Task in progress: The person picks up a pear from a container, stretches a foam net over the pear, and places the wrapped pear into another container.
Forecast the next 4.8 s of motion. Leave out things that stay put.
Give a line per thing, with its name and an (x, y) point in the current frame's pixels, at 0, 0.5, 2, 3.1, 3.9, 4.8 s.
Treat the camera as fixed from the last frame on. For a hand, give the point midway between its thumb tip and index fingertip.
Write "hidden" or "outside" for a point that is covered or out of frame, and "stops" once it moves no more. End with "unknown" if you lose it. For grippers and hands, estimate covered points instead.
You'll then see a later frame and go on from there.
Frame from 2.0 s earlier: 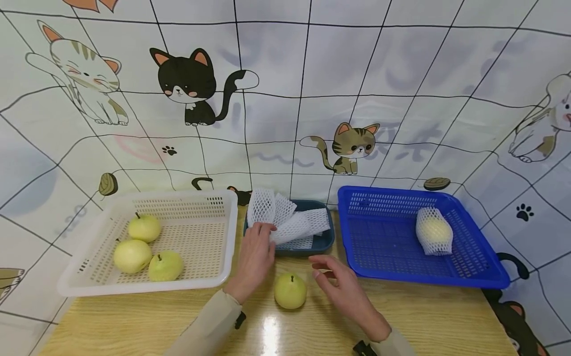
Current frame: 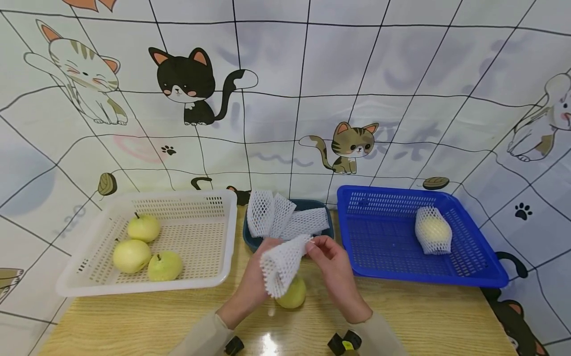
white foam net sleeve: (284, 264) (288, 278) (284, 277) (296, 280) (292, 280) (291, 282)
left hand: (292, 261) (287, 250) (285, 252) (284, 256) (282, 264) (280, 266)
right hand: (311, 245) (308, 246) (308, 243) (303, 258) (302, 265) (302, 266)

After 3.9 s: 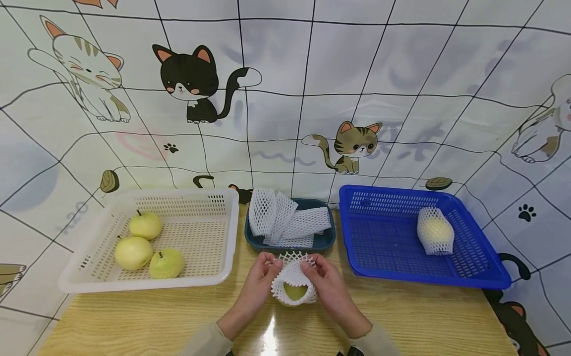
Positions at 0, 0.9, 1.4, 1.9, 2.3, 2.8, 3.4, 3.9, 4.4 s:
left hand: (284, 264) (282, 265) (279, 268) (275, 276) (274, 275) (274, 274) (275, 281) (274, 289) (275, 289)
right hand: (304, 264) (303, 265) (308, 268) (308, 271) (309, 273) (309, 272) (311, 274) stops

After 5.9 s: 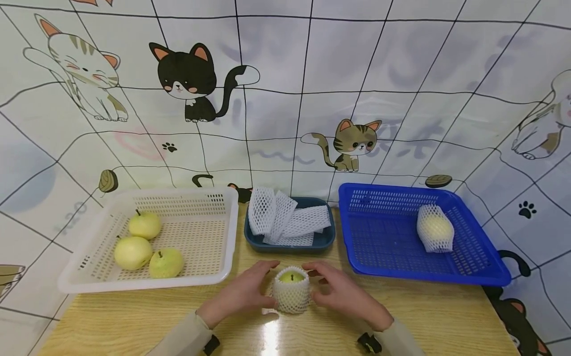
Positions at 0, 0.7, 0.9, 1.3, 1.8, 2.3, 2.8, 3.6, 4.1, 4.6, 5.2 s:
yellow-green pear: (291, 290) (291, 287) (291, 287) (290, 280) (285, 271) (287, 261) (291, 259) (293, 262) (300, 259) stops
white foam net sleeve: (291, 292) (291, 290) (291, 290) (290, 280) (285, 270) (287, 260) (292, 259) (294, 261) (300, 259) stops
left hand: (282, 283) (292, 290) (293, 292) (291, 282) (285, 268) (289, 258) (289, 254) (291, 256) (287, 260) (291, 261) (293, 266)
right hand: (309, 281) (298, 291) (300, 290) (301, 279) (307, 280) (311, 276) (309, 286) (313, 252) stops

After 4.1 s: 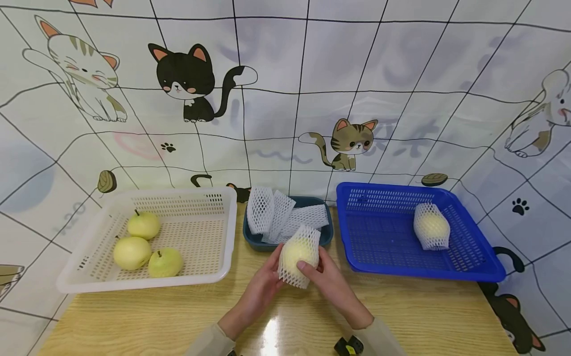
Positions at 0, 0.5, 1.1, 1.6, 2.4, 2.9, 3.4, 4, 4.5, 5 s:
yellow-green pear: (299, 257) (301, 256) (302, 257) (303, 255) (303, 259) (337, 257) (406, 229) (405, 204) (403, 217) (402, 221)
white foam net sleeve: (299, 257) (301, 255) (301, 257) (302, 254) (302, 259) (337, 257) (406, 229) (403, 205) (400, 218) (399, 222)
left hand: (285, 258) (290, 260) (292, 264) (291, 268) (292, 252) (309, 251) (358, 278) (366, 289) (365, 291) unknown
right hand: (307, 251) (307, 249) (307, 250) (310, 247) (308, 251) (342, 248) (415, 222) (410, 198) (407, 210) (406, 217)

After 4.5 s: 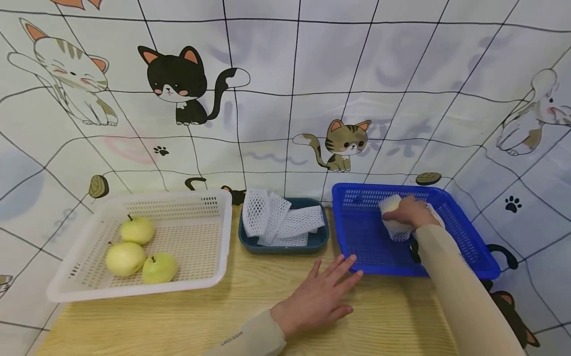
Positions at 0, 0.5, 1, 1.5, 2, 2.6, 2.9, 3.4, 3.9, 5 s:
right hand: (402, 210) (401, 217) (401, 215) (404, 205) (390, 212) (339, 243) (302, 259) (252, 278) (231, 287) (225, 292)

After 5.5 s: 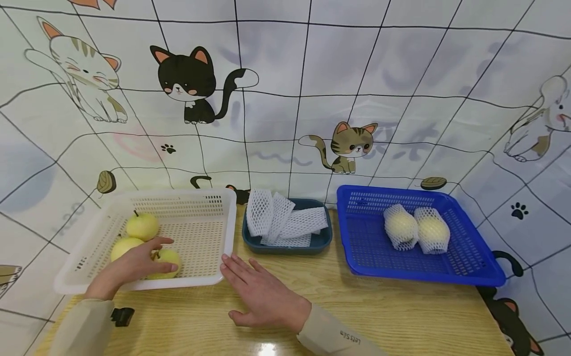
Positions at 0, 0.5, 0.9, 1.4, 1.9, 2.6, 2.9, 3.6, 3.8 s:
yellow-green pear: (166, 263) (167, 263) (166, 261) (164, 247) (178, 234) (258, 258) (283, 271) (287, 279) (287, 280)
left hand: (177, 254) (177, 259) (176, 258) (175, 242) (187, 229) (266, 256) (289, 269) (292, 279) (292, 280)

